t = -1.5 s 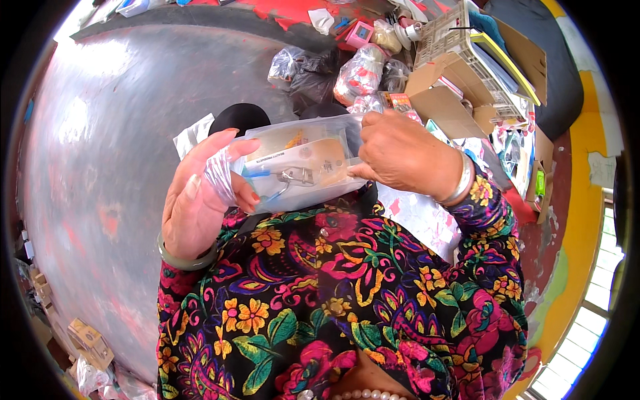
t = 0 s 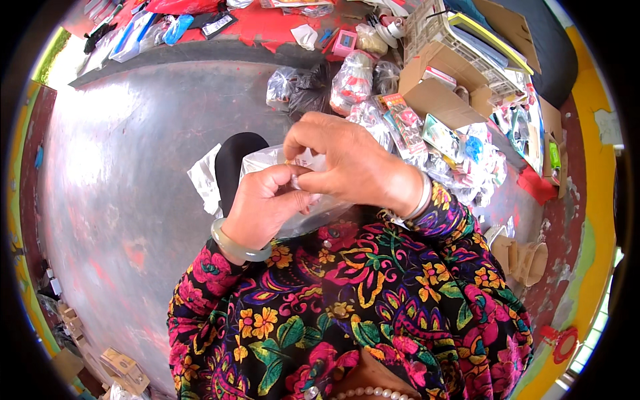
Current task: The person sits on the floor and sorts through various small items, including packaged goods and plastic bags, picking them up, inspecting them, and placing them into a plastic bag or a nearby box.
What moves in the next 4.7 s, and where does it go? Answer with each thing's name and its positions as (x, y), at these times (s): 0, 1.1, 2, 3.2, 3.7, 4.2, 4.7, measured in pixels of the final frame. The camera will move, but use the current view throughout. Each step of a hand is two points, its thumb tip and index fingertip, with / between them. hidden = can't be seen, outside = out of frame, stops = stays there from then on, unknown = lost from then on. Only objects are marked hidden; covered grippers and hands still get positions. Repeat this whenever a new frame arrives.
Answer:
clear plastic bag of packaged stationery: (295, 195) (314, 188) (308, 195) (298, 188) (296, 189) (298, 186) (293, 189)
left hand: (309, 196)/(313, 185) (300, 204)/(310, 191) (302, 182)/(310, 180) (285, 168)/(287, 162) (283, 168)/(283, 162) (293, 184)/(289, 167) (280, 166)/(296, 156)
right hand: (304, 173)/(298, 156) (301, 174)/(293, 180) (306, 192)/(300, 198) (299, 160)/(291, 162) (302, 169)/(288, 150) (309, 163)/(298, 161) (315, 184)/(307, 172)

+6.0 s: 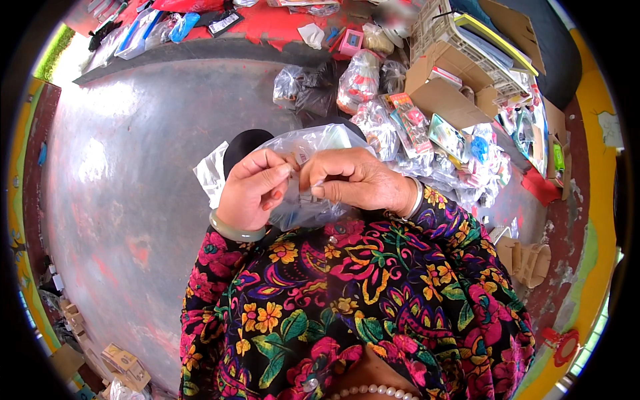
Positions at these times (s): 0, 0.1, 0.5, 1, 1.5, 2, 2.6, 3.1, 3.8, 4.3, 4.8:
left hand: (280, 166)/(281, 173) (277, 165)/(278, 172) (296, 188)/(295, 192) (300, 185)/(298, 184) (300, 175)/(299, 182) (294, 172)/(296, 184) (301, 183)/(305, 182) (297, 168)/(297, 157) (300, 198)/(308, 190) (302, 174)/(302, 166) (304, 174)/(304, 170)
right hand: (319, 193)/(320, 188) (317, 195)/(317, 197) (318, 195)/(321, 194) (330, 177)/(335, 181) (316, 178)/(316, 171) (309, 180)/(302, 174) (311, 175)/(304, 176) (312, 171)/(311, 178) (317, 180)/(314, 177) (316, 169)/(312, 147) (317, 164)/(315, 158)

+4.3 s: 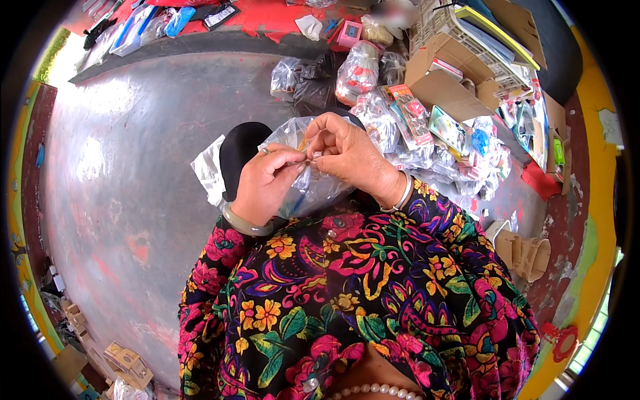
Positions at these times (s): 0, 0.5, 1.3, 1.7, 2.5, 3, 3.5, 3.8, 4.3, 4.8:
clear plastic bag of packaged stationery: (310, 172) (316, 171) (306, 170) (306, 169) (325, 168) (329, 172) (319, 174) (301, 141) (268, 112) (203, 42)
left hand: (300, 168)/(300, 160) (303, 167)/(303, 163) (298, 163)/(302, 158) (297, 161)/(299, 156) (296, 155)/(306, 146) (296, 160)/(306, 147) (225, 145)/(246, 134) (226, 161)/(263, 135) (254, 120)/(267, 93) (183, 70)/(195, 59)
right hand: (315, 162)/(311, 140) (316, 157)/(314, 151) (316, 161)/(318, 152) (318, 168)/(321, 159) (368, 133)/(363, 126) (359, 146)/(351, 140) (366, 131)/(355, 132) (374, 118)/(355, 117) (338, 118)/(330, 110) (321, 122)/(311, 123)

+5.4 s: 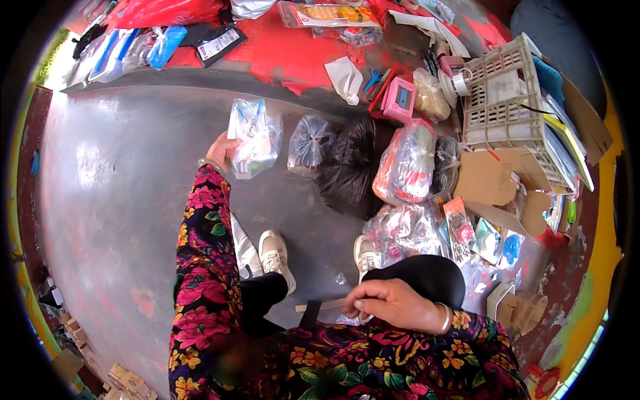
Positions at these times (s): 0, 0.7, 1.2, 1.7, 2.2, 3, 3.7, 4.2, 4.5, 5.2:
clear plastic bag of packaged stationery: (254, 138) (270, 125) (273, 120) (279, 124) (279, 124) (279, 124) (304, 143) (309, 146) stops
knotted bluish clear bag of dark items: (310, 143) (310, 143) (310, 143) (312, 131) (288, 130) (248, 120) (274, 131) (281, 128) (280, 130) (275, 130)
left hand: (236, 140)/(239, 129) (255, 134)/(252, 128) (270, 137)/(262, 132) (311, 141)/(303, 138) (271, 118)/(265, 119) (243, 119)/(239, 117) (271, 130)/(264, 129) (276, 124)/(273, 122) (278, 126)/(274, 121) (235, 159)/(230, 152)
right hand: (359, 304)/(348, 307) (374, 290)/(363, 294) (371, 294)/(359, 296) (373, 297)/(360, 299) (374, 302)/(360, 305) (365, 294)/(353, 297) (363, 296)/(351, 299) (362, 295)/(350, 299) (362, 298)/(351, 302) (350, 294)/(340, 296)

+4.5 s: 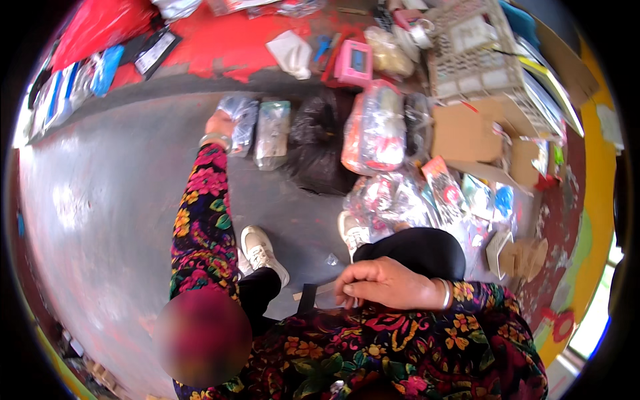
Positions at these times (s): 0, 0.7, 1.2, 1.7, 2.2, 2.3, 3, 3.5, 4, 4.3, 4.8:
empty translucent plastic bag: hidden hidden hidden hidden (214, 246) (214, 246) (212, 245) (211, 253) (184, 287) (207, 373) (343, 361)
left hand: (236, 120)/(232, 116) (192, 169)/(187, 162) (194, 297)/(201, 283) (238, 274)/(242, 274) (236, 288)/(236, 291) (234, 278)/(233, 280) (229, 259)/(230, 258) (214, 265)/(214, 265) (187, 303)/(181, 291) outside/(216, 396) (353, 385)/(367, 368)
right hand: (348, 289)/(339, 295) (336, 287)/(326, 289) (385, 321)/(384, 313) (373, 324)/(377, 319) (405, 290)/(404, 266) (409, 286)/(408, 261) (417, 282)/(414, 256) (418, 283)/(416, 259) (405, 286)/(401, 269) (356, 360)/(357, 349) (399, 354)/(398, 353)

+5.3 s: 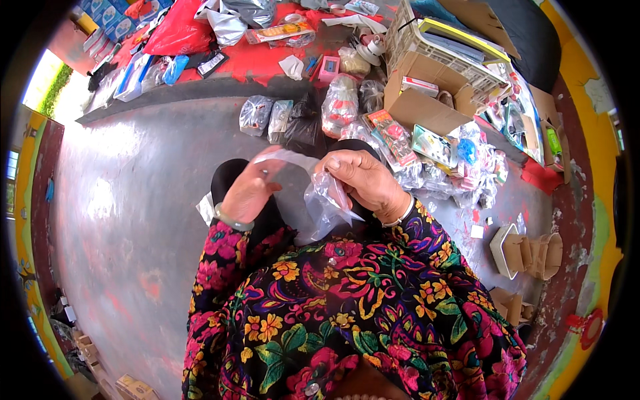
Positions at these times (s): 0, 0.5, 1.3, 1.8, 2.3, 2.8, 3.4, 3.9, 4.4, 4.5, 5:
empty translucent plastic bag: (318, 198) (311, 194) (303, 196) (291, 198) (274, 205) (294, 186) (296, 181) (286, 169) (292, 187) (298, 191) (300, 188)
left hand: (262, 179)/(277, 151) (302, 186)/(309, 161) (277, 180)/(279, 173) (277, 193)/(283, 187) (261, 186)/(265, 177) (285, 193)/(290, 193) (274, 184)/(280, 184) (218, 177)/(223, 169) (254, 172)/(258, 168) (270, 175)/(270, 173) (252, 181)/(250, 165)
right hand: (333, 160)/(319, 179) (331, 150)/(321, 157) (433, 169)/(429, 165) (393, 169)/(391, 136) (309, 197)/(307, 196) (296, 189)/(300, 190) (306, 176)/(308, 186) (344, 158)/(344, 166) (301, 185)/(310, 154) (311, 170)/(311, 150) (340, 154)/(330, 142)

